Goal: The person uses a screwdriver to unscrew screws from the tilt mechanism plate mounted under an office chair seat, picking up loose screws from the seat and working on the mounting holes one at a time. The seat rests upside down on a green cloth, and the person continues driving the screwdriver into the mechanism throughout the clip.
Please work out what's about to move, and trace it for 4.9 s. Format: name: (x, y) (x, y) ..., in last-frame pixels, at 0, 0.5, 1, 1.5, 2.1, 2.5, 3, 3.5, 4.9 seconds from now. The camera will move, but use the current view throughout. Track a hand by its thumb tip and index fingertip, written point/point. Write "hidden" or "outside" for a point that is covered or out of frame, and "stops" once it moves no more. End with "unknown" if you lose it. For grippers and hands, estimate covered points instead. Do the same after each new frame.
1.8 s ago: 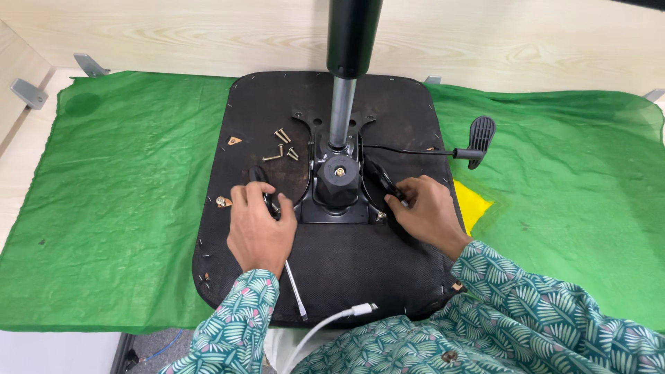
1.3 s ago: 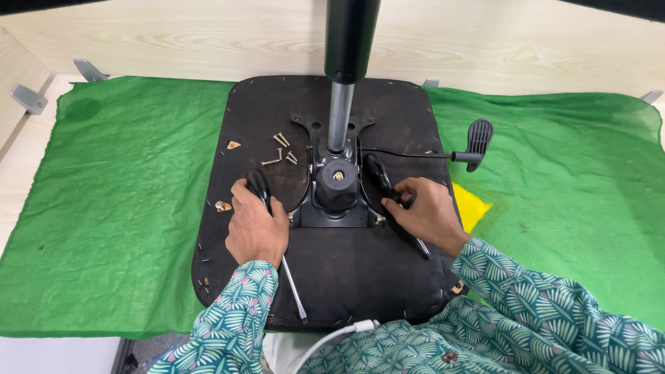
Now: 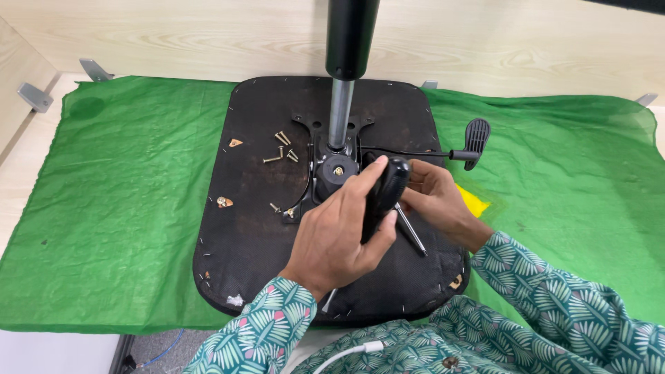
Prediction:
long black-handled flathead screwdriver: (371, 220) (413, 192) (441, 155) (441, 152) (448, 149) (434, 149) (425, 152) stops
left hand: (391, 216)/(376, 156) (426, 190)/(416, 154) (409, 207)/(390, 174) (387, 224)/(372, 199) (384, 218)/(379, 214) stops
right hand: (395, 190)/(389, 175) (410, 219)/(399, 187) (430, 156)/(422, 157) (435, 148)/(427, 148) (442, 147)/(434, 144) (421, 153)/(417, 148) (397, 161)/(412, 152) (404, 158)/(413, 152) (420, 160)/(406, 148)

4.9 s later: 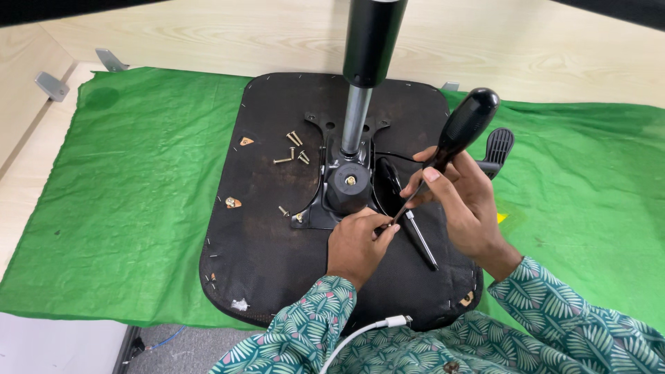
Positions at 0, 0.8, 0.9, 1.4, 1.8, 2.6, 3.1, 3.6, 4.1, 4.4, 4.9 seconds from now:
long black-handled flathead screwdriver: (439, 161) (442, 169) (438, 168) (427, 165) (426, 158) (428, 161) (433, 157) (465, 150) (479, 147) (469, 154) (468, 168)
right hand: (433, 172)/(419, 158) (413, 179)/(429, 164) (414, 185)/(427, 158) (412, 183)/(418, 158) (424, 173)/(414, 149) (414, 175)/(407, 152) (419, 169)/(421, 152) (456, 155)/(448, 141) (470, 150)/(464, 135) (465, 159)/(452, 140) (458, 178)/(449, 169)

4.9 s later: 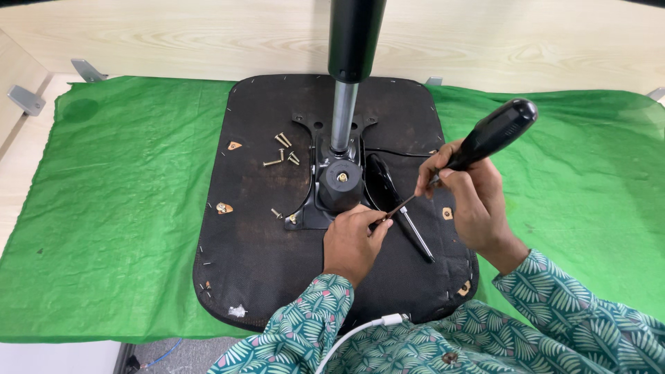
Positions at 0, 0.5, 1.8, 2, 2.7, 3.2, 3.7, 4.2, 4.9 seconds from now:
long black-handled flathead screwdriver: (457, 161) (456, 162) (442, 156) (432, 199) (422, 219) (424, 229) stops
short black-handled screwdriver: (399, 204) (399, 204) (399, 204) (399, 204) (399, 204) (399, 204) (399, 204) (399, 204) (413, 182)
left hand: (391, 223)/(385, 219) (390, 223)/(383, 220) (401, 224)/(386, 209) (400, 224)/(386, 205) (396, 234)/(395, 197) (378, 228)/(374, 220) (384, 232)/(377, 221) (383, 228)/(377, 226) (382, 226)/(379, 221)
right hand: (448, 171)/(439, 163) (446, 170)/(438, 164) (423, 150)/(426, 165) (412, 194)/(424, 201) (410, 212)/(420, 187) (387, 208)/(398, 197) (382, 209)/(396, 201) (382, 211)/(403, 203) (411, 176)/(412, 175)

